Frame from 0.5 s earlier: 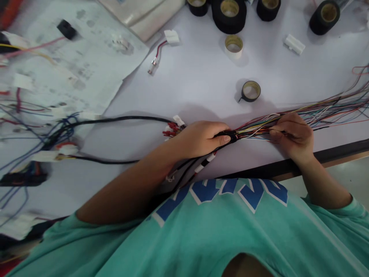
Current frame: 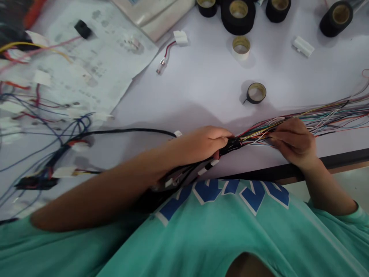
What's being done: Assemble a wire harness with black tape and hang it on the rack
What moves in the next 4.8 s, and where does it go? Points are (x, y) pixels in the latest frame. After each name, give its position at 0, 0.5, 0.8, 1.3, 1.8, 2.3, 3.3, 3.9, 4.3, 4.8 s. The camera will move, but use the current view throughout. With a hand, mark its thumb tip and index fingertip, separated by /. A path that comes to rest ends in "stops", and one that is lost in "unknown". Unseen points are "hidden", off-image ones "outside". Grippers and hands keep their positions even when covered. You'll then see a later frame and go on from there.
multicolored wire harness with black taped branches: (239, 142) (239, 142) (235, 138) (232, 136) (235, 133) (232, 140) (230, 141) (232, 139) (233, 137) (234, 141)
left hand: (226, 140)/(234, 143) (222, 138)/(222, 143) (208, 136)/(215, 139) (211, 133)/(215, 135) (219, 128)/(225, 130) (224, 133)/(235, 134) (226, 141)/(225, 137) (219, 135)/(228, 140) (213, 134)/(215, 144) (216, 139)/(212, 145)
right hand: (270, 140)/(266, 141) (273, 144)/(269, 143) (272, 139)/(267, 139) (276, 134)/(269, 133) (271, 135)/(269, 131) (273, 134)/(268, 134) (271, 141)/(266, 136) (272, 138)/(270, 137) stops

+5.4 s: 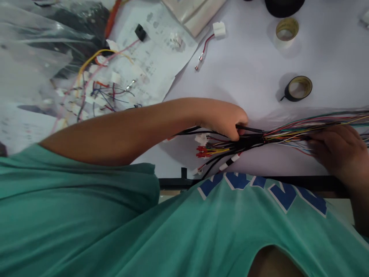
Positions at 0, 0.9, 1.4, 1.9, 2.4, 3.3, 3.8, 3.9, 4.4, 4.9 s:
multicolored wire harness with black taped branches: (263, 138) (254, 141) (259, 143) stops
left hand: (234, 139)/(235, 141) (223, 135)/(217, 145) (220, 142)/(226, 147) (228, 147)/(230, 150) (226, 145)/(229, 149) (187, 123)/(188, 129) (205, 158)/(199, 169) (211, 164)/(209, 181) (234, 140)/(234, 140) (241, 140)/(239, 135)
right hand: (307, 139)/(309, 140) (305, 139)/(302, 141) (319, 145)/(309, 144) (254, 143)/(256, 136) (254, 147)/(251, 137) (254, 143)/(252, 136) (253, 144)/(251, 136) (254, 144)/(251, 136) (252, 146)/(250, 135) (253, 146)/(249, 132)

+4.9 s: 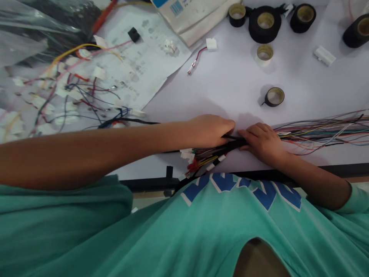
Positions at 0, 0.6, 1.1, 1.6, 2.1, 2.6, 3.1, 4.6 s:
multicolored wire harness with black taped branches: (245, 141) (245, 138) (244, 137) (249, 133) (243, 130) (242, 136) (241, 143) (240, 138)
left hand: (228, 139)/(226, 135) (230, 146)/(226, 144) (228, 147)/(226, 152) (245, 135)/(237, 144) (241, 137)/(235, 128) (247, 145)/(247, 134) (252, 152)/(239, 149) (249, 145)/(239, 147)
right hand: (239, 146)/(236, 133) (239, 144)/(237, 133) (238, 143)/(238, 135) (238, 145)/(239, 130) (246, 130)/(242, 128) (268, 130)/(261, 124) (299, 127)/(301, 132) (352, 127)/(345, 129)

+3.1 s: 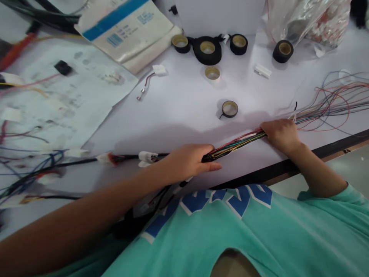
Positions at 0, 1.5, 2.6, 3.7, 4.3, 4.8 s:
multicolored wire harness with black taped branches: (210, 156) (208, 151) (211, 145) (211, 150) (213, 149) (217, 142)
left hand: (220, 163)/(208, 163) (215, 157)/(208, 161) (220, 146)/(223, 156) (218, 153)/(221, 155) (220, 152)/(218, 158) (223, 147)/(218, 154)
right hand: (261, 128)/(265, 132) (300, 120)/(298, 122) (206, 153)/(204, 147) (175, 178)/(179, 176) (184, 181)/(185, 177) (203, 161)/(204, 158)

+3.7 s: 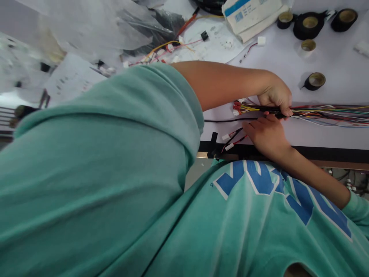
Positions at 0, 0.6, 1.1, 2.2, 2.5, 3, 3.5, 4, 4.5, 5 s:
multicolored wire harness with black taped branches: (285, 113) (287, 112) (290, 109) (289, 112) (288, 113) (285, 114) (287, 114) (281, 114) (279, 118) (292, 118)
right hand: (250, 126)/(246, 129) (256, 130)/(250, 132) (272, 122)/(269, 123) (258, 124)/(255, 129) (253, 120)/(249, 124) (248, 119)/(240, 117) (251, 107)/(249, 115) outside/(367, 128) outside outside

